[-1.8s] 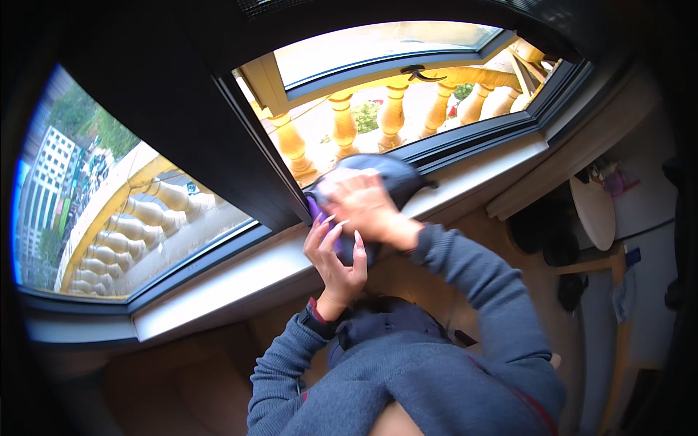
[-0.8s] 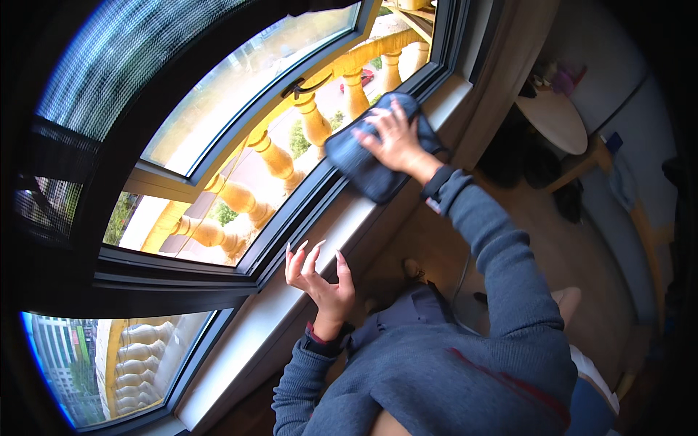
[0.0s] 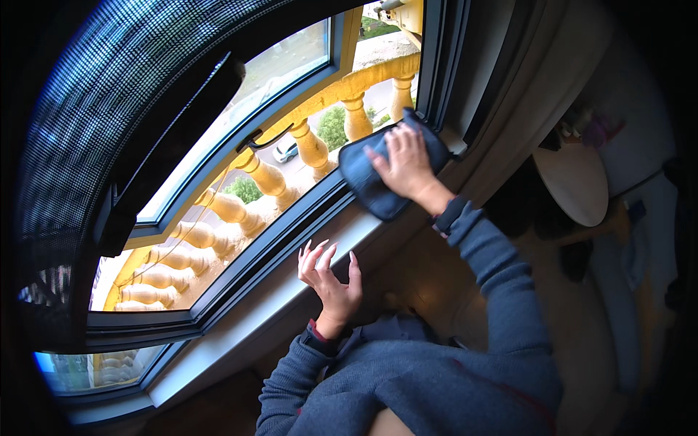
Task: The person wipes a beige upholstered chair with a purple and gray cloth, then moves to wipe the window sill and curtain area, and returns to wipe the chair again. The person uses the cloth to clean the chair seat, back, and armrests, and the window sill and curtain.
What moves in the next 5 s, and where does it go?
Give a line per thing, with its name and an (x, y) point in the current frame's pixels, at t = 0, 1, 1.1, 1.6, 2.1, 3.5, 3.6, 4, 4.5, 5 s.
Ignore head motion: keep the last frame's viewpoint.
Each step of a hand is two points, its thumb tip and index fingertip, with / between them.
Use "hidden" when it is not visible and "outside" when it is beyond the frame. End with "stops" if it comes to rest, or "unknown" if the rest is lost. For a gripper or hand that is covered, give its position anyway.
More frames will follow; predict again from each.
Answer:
purple and gray cloth: (390, 167) (319, 265) (294, 288) (248, 321) (357, 231) (439, 39) (451, 13) (443, 82) (439, 97) (440, 145)
left hand: (353, 259)/(334, 246) (299, 304)/(276, 299) (279, 319)/(254, 316) (245, 347)/(224, 347) (313, 284)/(304, 276) (400, 61)/(397, 48) (418, 24)/(411, 10) (465, 89)/(424, 55) (466, 111)/(424, 80) (457, 183)/(437, 140)
right hand: (366, 162)/(384, 137) (292, 292)/(289, 268) (276, 315)/(267, 296) (250, 354)/(234, 341) (350, 250)/(350, 215) (455, 60)/(473, 32) (436, 29)/outside (423, 102)/(452, 58) (419, 121)/(445, 81) (454, 166)/(464, 136)

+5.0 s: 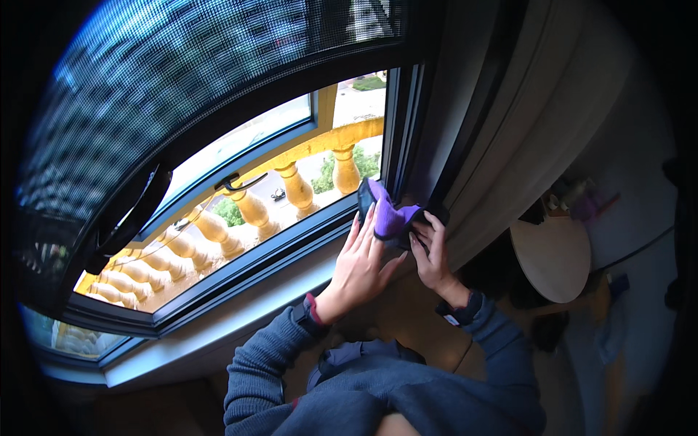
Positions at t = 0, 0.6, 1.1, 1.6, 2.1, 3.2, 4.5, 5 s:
purple and gray cloth: (395, 217) (463, 212) (478, 108) (432, 214) (382, 248) outside outside outside
left hand: (402, 258)/(387, 215) (428, 220)/(419, 197) (480, 148)/(445, 98) (438, 240)/(418, 208) (385, 289)/(372, 250) outside outside outside
right hand: (409, 238)/(425, 209) (479, 210)/(488, 191) (437, 133)/(475, 98) unknown

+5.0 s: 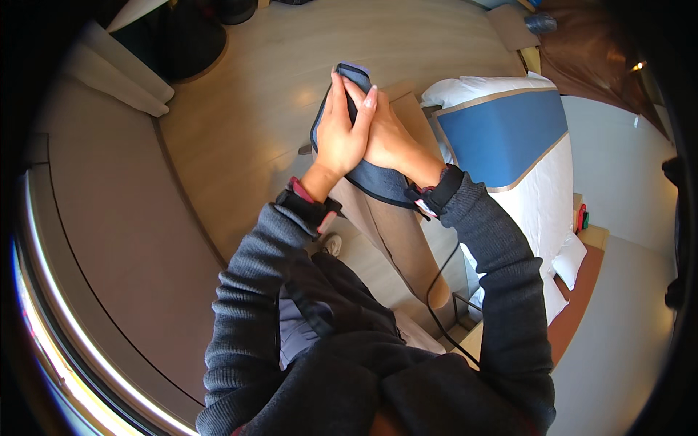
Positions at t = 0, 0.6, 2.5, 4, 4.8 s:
purple and gray cloth: (362, 142) (415, 271) (417, 274) (413, 219) (399, 239)
left hand: (374, 103)/(335, 81) (439, 289)/(405, 258) (427, 290)/(395, 290) (399, 285)/(394, 276) (427, 299)/(432, 287)
right hand: (343, 127)/(344, 81) (411, 286)/(411, 254) (417, 289)/(424, 260) (395, 239)/(406, 211) (378, 251)/(369, 230)

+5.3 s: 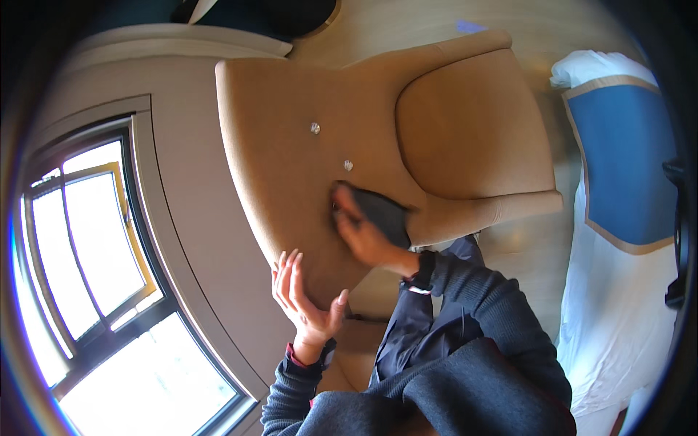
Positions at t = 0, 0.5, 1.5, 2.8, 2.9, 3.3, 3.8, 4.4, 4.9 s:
purple and gray cloth: (376, 216) (419, 201) (405, 173) (383, 122) (402, 145) (344, 83) (430, 200) (429, 196) (493, 208)
left hand: (347, 286)/(301, 261) (361, 296)/(293, 267) (354, 280)/(303, 249) (313, 189)/(291, 177) (317, 180)/(294, 167) (375, 187)/(359, 169) (403, 197)/(389, 179) (414, 208)/(402, 194) (438, 228)/(435, 215)
right hand: (339, 223)/(342, 195) (392, 192)/(417, 176) (388, 172)/(393, 158) (349, 132)/(358, 110) (379, 140)/(386, 130) (312, 103)/(309, 83) (402, 205)/(400, 188) (404, 207)/(407, 190) (471, 214)/(476, 205)

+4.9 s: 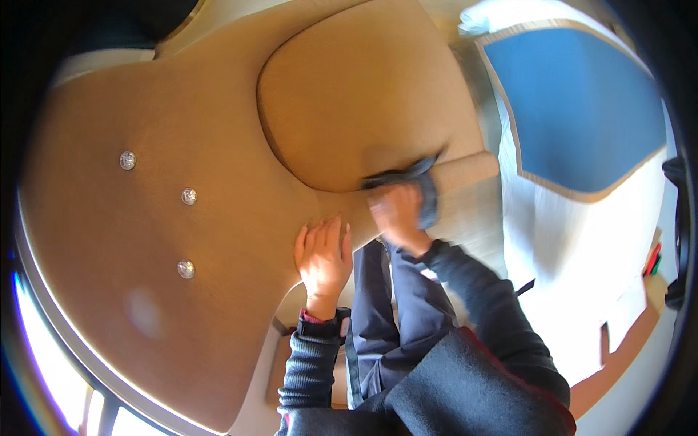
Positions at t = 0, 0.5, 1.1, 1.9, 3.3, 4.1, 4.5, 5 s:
purple and gray cloth: (408, 189) (463, 156) (470, 148) (387, 201) (358, 215) (357, 192) (292, 212) (305, 228)
left hand: (342, 235)/(334, 220) (321, 228)/(316, 216) (407, 191)/(407, 163) (419, 191)/(400, 152) (321, 248)/(318, 215) (297, 269)/(312, 247) (260, 301)/(270, 293) (236, 295)/(248, 300)
right hand: (380, 202)/(384, 190) (432, 171)/(437, 157) (452, 158)/(463, 146) (384, 195)/(389, 186) (342, 205)/(365, 198) (368, 183)/(376, 173) (299, 205)/(317, 195) (299, 221)/(324, 220)

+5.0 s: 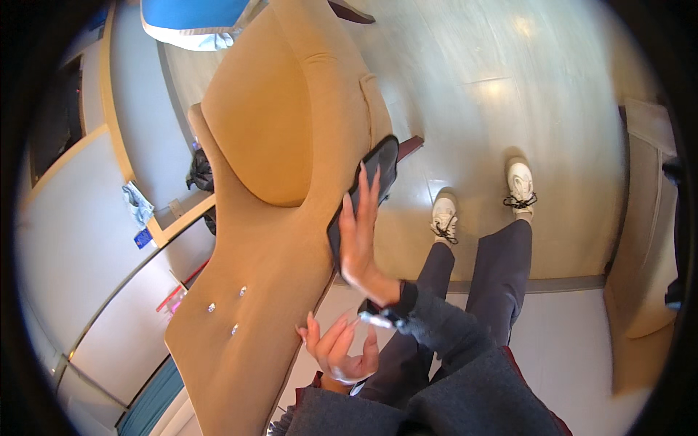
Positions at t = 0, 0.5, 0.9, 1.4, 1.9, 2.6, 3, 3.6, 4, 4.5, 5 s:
purple and gray cloth: (364, 199) (341, 222) (369, 199) (384, 178) (309, 219) (354, 175) (321, 210) (245, 280) (285, 292) (309, 252) (293, 258)
left hand: (368, 328)/(349, 325) (336, 328)/(329, 326) (302, 317)/(289, 309) (292, 309)/(285, 294) (263, 299)/(251, 296) (272, 279)/(263, 272) (266, 291)/(247, 288) (251, 312)/(236, 313) (242, 314)/(242, 315) (236, 299)/(237, 302) (234, 300)/(216, 300)
right hand: (343, 205)/(363, 172) (322, 228)/(331, 195) (341, 204)/(354, 177) (363, 167)/(377, 143) (261, 240)/(283, 207) (312, 184)/(350, 145) (283, 212)/(308, 196) (216, 290)/(224, 287) (252, 293)/(268, 275) (269, 250)/(294, 229) (255, 261)/(287, 241)

